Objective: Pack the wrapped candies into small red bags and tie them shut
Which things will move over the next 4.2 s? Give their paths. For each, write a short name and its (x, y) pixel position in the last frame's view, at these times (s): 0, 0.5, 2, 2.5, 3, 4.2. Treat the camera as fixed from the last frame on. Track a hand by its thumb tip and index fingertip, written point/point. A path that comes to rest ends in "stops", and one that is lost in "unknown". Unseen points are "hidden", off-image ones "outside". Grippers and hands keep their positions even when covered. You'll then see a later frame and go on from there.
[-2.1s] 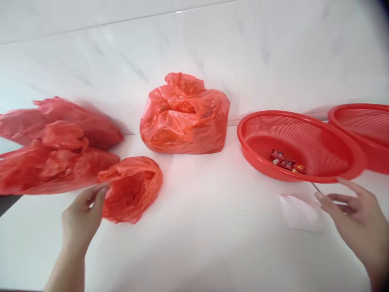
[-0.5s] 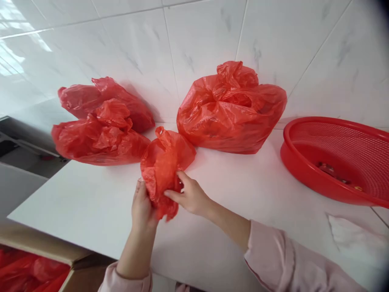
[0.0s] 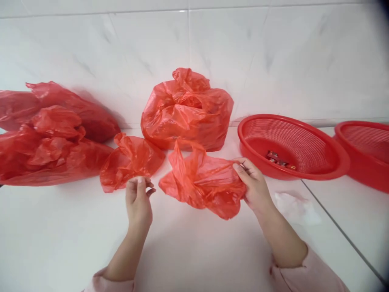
small red plastic bag: (204, 183) (227, 212) (239, 208) (246, 218) (253, 229) (236, 204)
left hand: (145, 179)/(146, 183) (211, 199)/(213, 195) (194, 188)/(197, 191) (202, 198)/(210, 184) (205, 196)/(208, 184) (202, 191)/(202, 180)
right hand: (230, 167)/(228, 168) (228, 179)/(224, 171) (224, 200)/(217, 201) (262, 160)/(249, 152) unknown

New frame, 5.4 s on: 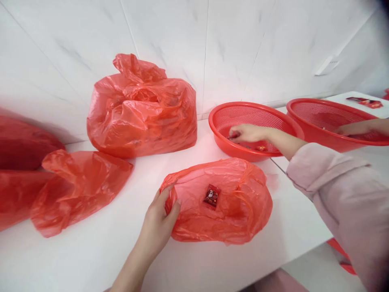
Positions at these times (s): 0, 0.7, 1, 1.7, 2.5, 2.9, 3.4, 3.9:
small red plastic bag: (218, 201) (200, 202) (201, 202) (204, 198) (205, 198) (206, 199) (203, 195) (202, 195)
dark red wrapped candy: hidden (198, 179) (197, 183) (192, 194) stops
red candy with yellow print: (261, 148) (261, 148) (261, 148) (261, 148) (222, 150) (209, 171) (201, 179) (201, 179)
left hand: (178, 197)/(177, 184) (169, 192)/(165, 179) (169, 193)/(165, 180) (171, 193)/(169, 181) (171, 193)/(169, 181) (171, 193)/(170, 181) (171, 194)/(171, 181) (172, 194)/(172, 184)

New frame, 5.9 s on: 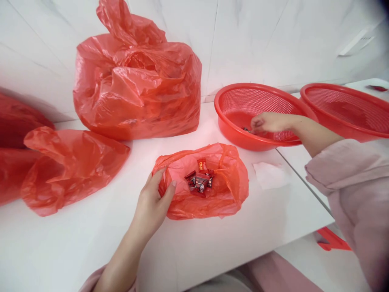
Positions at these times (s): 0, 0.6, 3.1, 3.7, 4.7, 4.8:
dark red wrapped candy: (246, 129) (244, 128) (185, 187) stops
red and white wrapped candy: hidden hidden (233, 121) (221, 136) (194, 180) (194, 180)
right hand: (253, 128)/(256, 129) (243, 132)/(241, 131) (231, 124)/(229, 122) (225, 130)/(226, 135) (255, 138)/(256, 138) (254, 137)/(255, 134)

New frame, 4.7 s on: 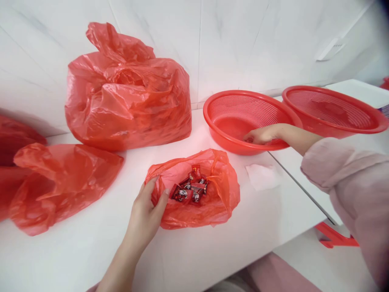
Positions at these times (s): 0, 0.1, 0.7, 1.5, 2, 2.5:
large red and gold candy packet: (249, 140) (249, 136) (216, 147) (196, 186) (207, 192) (207, 192)
right hand: (245, 141)/(247, 141) (245, 140)/(245, 138) (228, 143)/(220, 139) (208, 169)/(203, 174) (231, 161)/(227, 155) (253, 158)/(246, 156)

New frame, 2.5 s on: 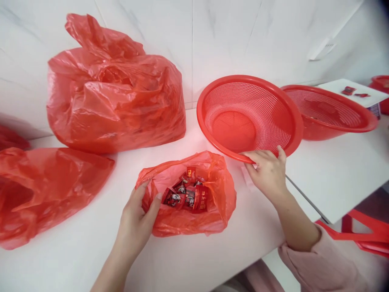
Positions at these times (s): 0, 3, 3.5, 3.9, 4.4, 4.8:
small red plastic bag: (187, 195) (181, 194) (179, 199) (179, 202) (133, 235) (145, 213)
red plastic colander: (249, 118) (311, 105) stops
red plastic colander: (331, 112) (242, 112) (238, 110) stops
left hand: (160, 191)/(156, 180) (131, 188)/(117, 170) (137, 199)/(135, 202) (103, 227)/(102, 230) unknown
right hand: (248, 159)/(241, 156) (259, 140)/(260, 127) (224, 185)/(207, 175) (232, 153)/(224, 154) (236, 92)/(237, 102) (222, 174)/(204, 145)

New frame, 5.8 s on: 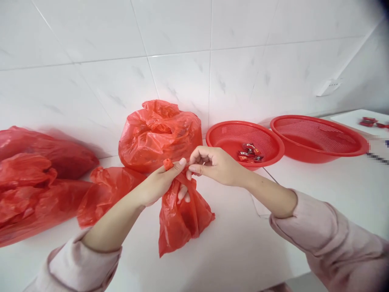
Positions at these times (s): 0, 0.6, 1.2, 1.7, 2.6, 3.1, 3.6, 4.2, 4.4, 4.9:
small red plastic bag: (184, 214) (194, 203) (193, 212) (192, 214) (195, 214) (195, 215) (196, 215) (194, 213) (194, 211) (200, 213)
left hand: (186, 159)/(192, 181) (180, 188)/(189, 188) (161, 224)/(167, 220) (178, 195)/(179, 206) (177, 207)/(179, 210) (179, 206)/(180, 210) (180, 205)/(181, 210) (172, 204)/(173, 212) (168, 215)/(166, 229) (202, 197)/(202, 193)
right hand: (191, 169)/(193, 168) (193, 170)/(183, 169) (215, 179)/(221, 185) (197, 192)/(197, 193) (200, 192)/(201, 195) (200, 192)/(201, 194) (200, 193)/(201, 195) (209, 183)/(213, 191) (214, 180)/(223, 186) (186, 189)/(192, 189)

